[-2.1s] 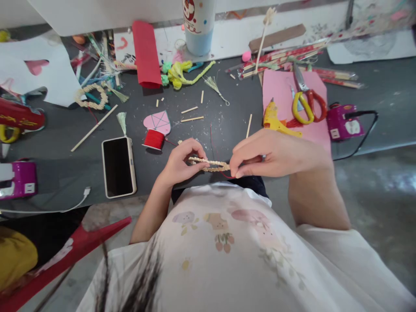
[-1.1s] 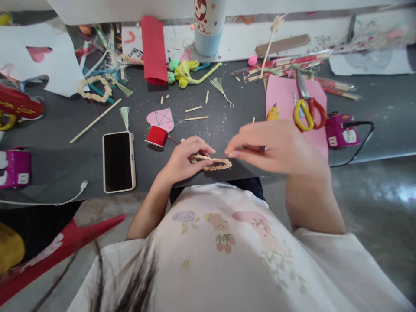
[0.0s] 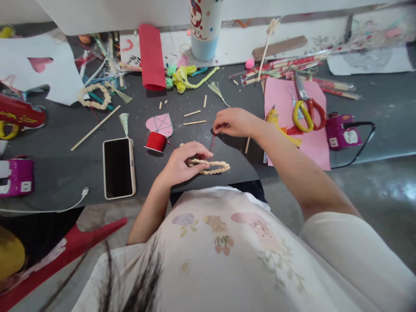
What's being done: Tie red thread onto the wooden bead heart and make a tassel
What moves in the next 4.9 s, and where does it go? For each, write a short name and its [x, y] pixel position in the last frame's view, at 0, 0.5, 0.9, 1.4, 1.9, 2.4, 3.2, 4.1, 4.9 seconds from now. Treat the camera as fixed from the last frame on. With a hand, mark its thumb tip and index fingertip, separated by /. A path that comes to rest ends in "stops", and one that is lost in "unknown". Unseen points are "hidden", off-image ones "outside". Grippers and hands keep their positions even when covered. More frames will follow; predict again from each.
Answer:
wooden bead heart: [209, 166] [209, 166] [210, 166] [210, 167] [209, 166] [208, 167] [210, 167] [210, 166] [213, 177]
piece of red thread: [211, 146] [211, 143] [211, 144] [210, 150] [211, 159] [210, 164] [212, 159] [212, 159] [214, 166]
left hand: [210, 168]/[211, 158] [210, 166]/[217, 163] [209, 167]/[216, 163] [210, 167]/[216, 164] [209, 167]/[203, 161] [209, 167]/[206, 161] [210, 168]/[207, 162] [211, 168]/[207, 162] [208, 180]/[203, 180]
right hand: [216, 131]/[216, 133] [218, 129]/[213, 130] [231, 140]/[229, 142] [214, 152]/[213, 155] [222, 151]/[218, 154] [217, 167]/[220, 167] [224, 155]/[218, 157] [217, 156]/[216, 158] [222, 167]/[216, 175]

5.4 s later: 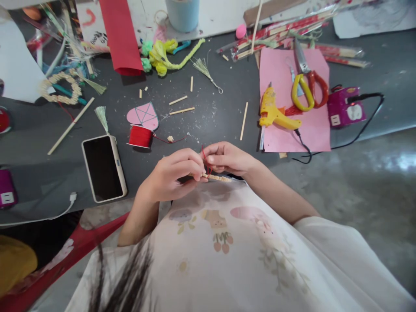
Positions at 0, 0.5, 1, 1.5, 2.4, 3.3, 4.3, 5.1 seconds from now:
wooden bead heart: [210, 178] [205, 169] [204, 166] [203, 162] [205, 155] stops
piece of red thread: [205, 161] [212, 141] [218, 127] [214, 129] [203, 121] [202, 128] stops
left hand: [203, 179]/[197, 182] [201, 170]/[195, 173] [199, 166]/[194, 168] [202, 160]/[195, 159] [202, 134]/[201, 132] [203, 130]/[202, 132] [199, 128]/[197, 122] [202, 129]/[199, 131]
right hand: [207, 158]/[201, 164] [211, 134]/[206, 138] [216, 115]/[210, 123] [218, 100]/[211, 113] [201, 101]/[199, 112] [206, 134]/[203, 133] [203, 122]/[207, 129] [201, 122]/[202, 129]

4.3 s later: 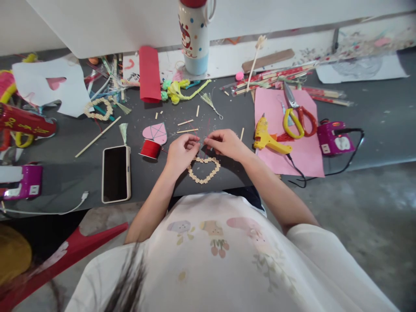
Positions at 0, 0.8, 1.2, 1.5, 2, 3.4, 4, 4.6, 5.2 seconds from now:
right hand: [203, 141]/[206, 148] [202, 141]/[203, 147] [202, 140]/[201, 145] [201, 136]/[202, 143] [200, 136]/[201, 139] [198, 132]/[199, 135] [202, 152]/[202, 154] [202, 153]/[205, 157] [205, 157]/[207, 159]

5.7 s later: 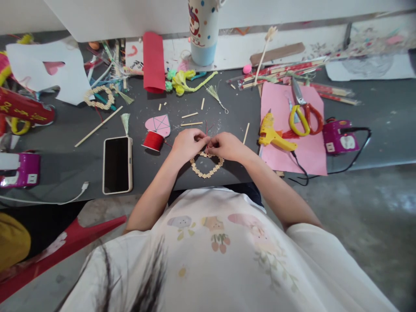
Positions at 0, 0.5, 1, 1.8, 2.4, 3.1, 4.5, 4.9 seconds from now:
right hand: [208, 151]/[209, 154] [209, 148]/[211, 151] [207, 147]/[209, 150] [210, 148]/[208, 148] [207, 142]/[208, 142] [206, 137]/[207, 137] [205, 145]/[206, 149] [205, 145]/[207, 150]

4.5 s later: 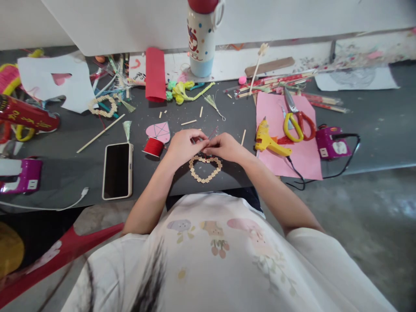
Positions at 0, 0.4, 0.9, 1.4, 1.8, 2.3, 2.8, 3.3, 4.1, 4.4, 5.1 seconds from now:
piece of red thread: [206, 146] [206, 147] [206, 148] [206, 148] [206, 150] [207, 150] [208, 150] [207, 145] [209, 154] [211, 153] [208, 154]
left hand: [207, 143]/[207, 143] [209, 143]/[208, 144] [205, 146]/[203, 145] [205, 154]/[208, 152] [200, 156]/[204, 153] [207, 155]/[205, 158] [205, 154]/[205, 156] [205, 152]/[207, 152] [200, 170]/[199, 173] [197, 175]/[196, 179] [198, 173]/[196, 175]
right hand: [204, 150]/[205, 155] [204, 150]/[206, 155] [205, 149]/[205, 155] [205, 148]/[203, 152] [207, 149]/[204, 150] [208, 152]/[206, 152] [211, 150]/[209, 151] [210, 150]/[207, 151] [214, 152]/[212, 153] [216, 148]/[216, 151] [211, 149]/[212, 150]

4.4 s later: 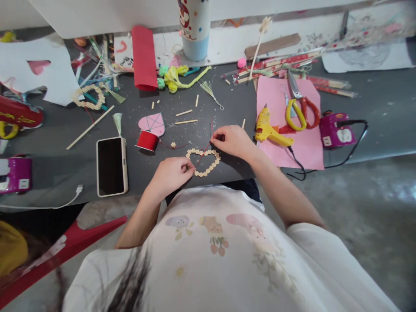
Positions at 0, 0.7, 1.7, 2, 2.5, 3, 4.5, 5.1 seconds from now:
piece of red thread: [208, 146] [204, 147] [203, 149] [204, 148] [202, 147] [205, 149] [203, 153] [203, 154]
left hand: [194, 169]/[193, 173] [194, 167]/[193, 170] [194, 156]/[196, 151] [196, 154]/[194, 155] [196, 155]/[194, 155] [196, 156]/[195, 155] [196, 159]/[194, 160] [196, 159]/[193, 160]
right hand: [213, 140]/[213, 143] [208, 141]/[208, 143] [203, 144]/[203, 145] [204, 144]/[204, 145] [203, 145]/[204, 146] [209, 147]/[210, 147] [206, 152]/[208, 155] [206, 152]/[207, 154]

